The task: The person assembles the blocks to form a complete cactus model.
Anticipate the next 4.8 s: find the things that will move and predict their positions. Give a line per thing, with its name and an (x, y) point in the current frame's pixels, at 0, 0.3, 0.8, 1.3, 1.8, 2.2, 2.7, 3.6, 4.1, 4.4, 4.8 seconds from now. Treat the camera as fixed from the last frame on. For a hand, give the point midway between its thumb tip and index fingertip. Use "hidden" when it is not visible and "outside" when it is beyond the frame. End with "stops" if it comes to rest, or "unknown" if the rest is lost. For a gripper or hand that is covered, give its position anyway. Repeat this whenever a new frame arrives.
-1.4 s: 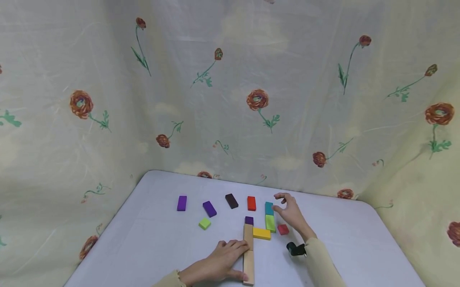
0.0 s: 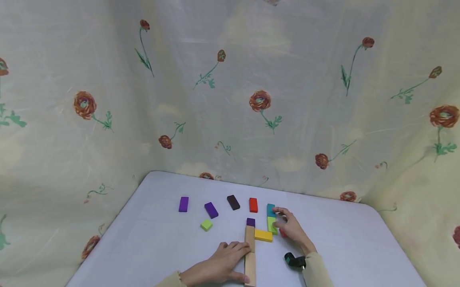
left hand: (256, 257) (256, 257) (256, 254) (255, 209) (254, 196) (256, 198) (257, 200) (255, 201) (255, 204) stops

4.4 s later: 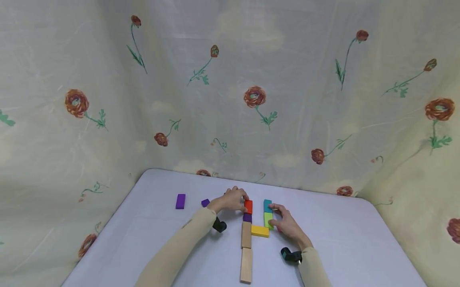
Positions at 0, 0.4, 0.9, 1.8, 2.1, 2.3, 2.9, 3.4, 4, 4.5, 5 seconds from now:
dark brown block: (227, 196) (227, 196) (227, 196) (227, 196) (230, 198) (231, 198) (232, 200) (232, 200) (241, 192) (247, 194) (248, 195)
left hand: (252, 202) (252, 203) (252, 203) (237, 191) (236, 195) (236, 195) (238, 195) (237, 194) (245, 188) (250, 189) (252, 191)

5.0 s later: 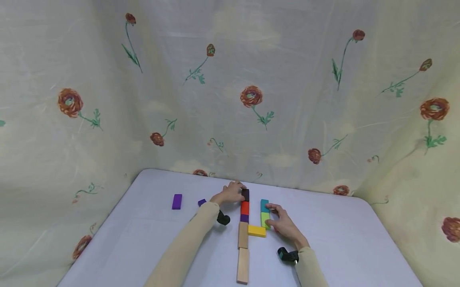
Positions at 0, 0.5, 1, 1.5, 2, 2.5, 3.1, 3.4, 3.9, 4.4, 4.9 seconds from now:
small pink block: hidden hidden hidden (278, 227) (278, 227) (278, 227) (279, 224) (282, 221) (285, 213) (280, 202) (271, 196)
left hand: (249, 191) (249, 191) (250, 191) (251, 217) (250, 238) stops

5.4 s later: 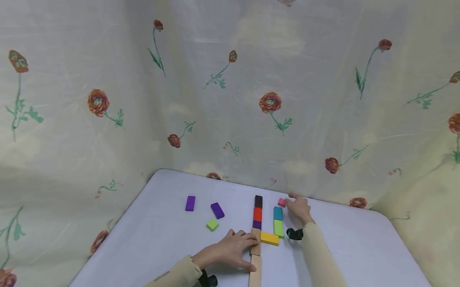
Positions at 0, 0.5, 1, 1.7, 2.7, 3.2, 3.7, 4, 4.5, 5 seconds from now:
small pink block: (282, 203) (281, 202) (281, 201) (266, 192) (258, 193) stops
right hand: (287, 195) (285, 198) (283, 200) (269, 191) (263, 192) (263, 194) (263, 195) (270, 192) (282, 200) (284, 211)

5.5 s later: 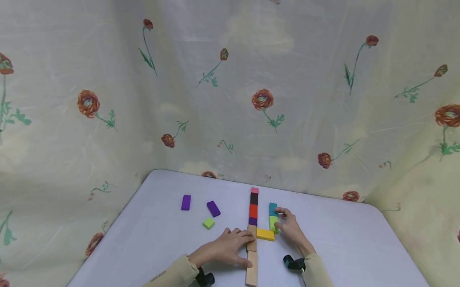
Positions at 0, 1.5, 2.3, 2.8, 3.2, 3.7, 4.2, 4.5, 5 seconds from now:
dark purple rectangular block: (213, 208) (213, 208) (213, 208) (218, 210) (217, 211) (219, 208) (222, 213) (223, 213) (233, 212)
left hand: (258, 245) (221, 204) (220, 203) (224, 206) (225, 199) (224, 205) (227, 208) (228, 207) (237, 207)

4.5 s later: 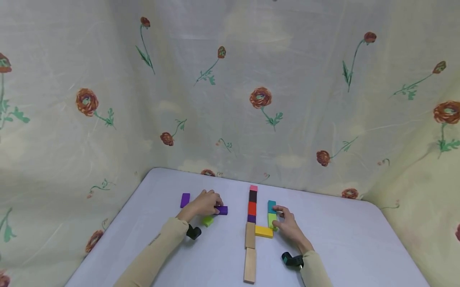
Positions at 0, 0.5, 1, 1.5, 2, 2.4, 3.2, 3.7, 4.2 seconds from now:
dark purple rectangular block: (221, 210) (231, 210) (239, 210) stops
left hand: (227, 205) (236, 205) (244, 205) (246, 206) (246, 205) (240, 204) (198, 192) (193, 196) (199, 194)

